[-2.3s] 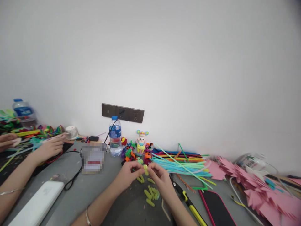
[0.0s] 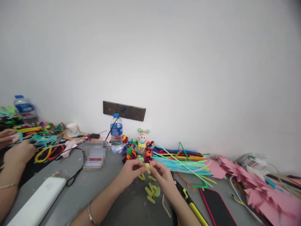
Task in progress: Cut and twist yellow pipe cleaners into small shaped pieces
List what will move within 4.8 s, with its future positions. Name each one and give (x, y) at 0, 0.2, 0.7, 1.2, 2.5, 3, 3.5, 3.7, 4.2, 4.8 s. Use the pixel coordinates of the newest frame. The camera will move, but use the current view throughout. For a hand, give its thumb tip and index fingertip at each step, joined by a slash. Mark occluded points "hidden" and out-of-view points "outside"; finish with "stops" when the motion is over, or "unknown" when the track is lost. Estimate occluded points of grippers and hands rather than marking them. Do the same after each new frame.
small folded yellow pipe cleaner piece: (148, 167) (148, 167) (148, 167) (149, 166) (154, 163) (154, 164) (154, 163) (153, 163) (150, 165) (148, 167)
left hand: (149, 168)/(146, 173) (149, 168)/(146, 173) (149, 168)/(145, 173) (148, 166)/(147, 171) (143, 159)/(141, 160) (144, 159)/(143, 162) (142, 158)/(144, 161) (142, 159)/(141, 161) (148, 165)/(146, 168) (150, 168)/(145, 172)
right hand: (150, 165)/(150, 171) (150, 166)/(151, 171) (151, 165)/(151, 171) (152, 164)/(152, 169) (157, 160)/(157, 166) (156, 161)/(156, 166) (156, 160)/(156, 166) (156, 160)/(156, 166) (152, 163)/(153, 168) (150, 165)/(151, 170)

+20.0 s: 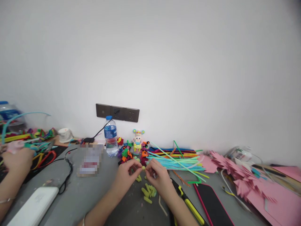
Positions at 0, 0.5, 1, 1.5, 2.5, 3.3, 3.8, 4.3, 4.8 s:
left hand: (141, 168)/(142, 169) (141, 165)/(139, 167) (141, 165)/(139, 167) (141, 168)/(141, 169) (142, 168)/(144, 170) (144, 174)/(142, 171) (142, 168)/(141, 169) stops
right hand: (149, 170)/(148, 175) (150, 164)/(147, 166) (146, 166)/(146, 167) (145, 168)/(145, 169) (147, 168)/(149, 169) (147, 166)/(148, 168) (146, 166)/(148, 168) (145, 167)/(145, 161) (145, 168)/(144, 165)

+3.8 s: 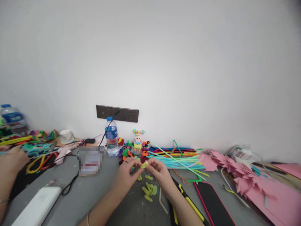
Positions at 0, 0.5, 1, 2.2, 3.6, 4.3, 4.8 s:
small folded yellow pipe cleaner piece: (144, 164) (144, 164) (144, 165) (143, 168) (143, 164) (147, 159) (149, 159)
left hand: (142, 168)/(141, 169) (141, 166)/(141, 167) (141, 167)/(142, 168) (139, 168)/(142, 168) (143, 168)/(141, 164) (133, 156)/(133, 161) (127, 154)/(126, 157)
right hand: (146, 165)/(148, 167) (145, 166)/(145, 161) (146, 167)/(144, 164) (144, 168)/(144, 169) (144, 166)/(145, 167) (148, 162)/(147, 164) (152, 160)/(150, 162)

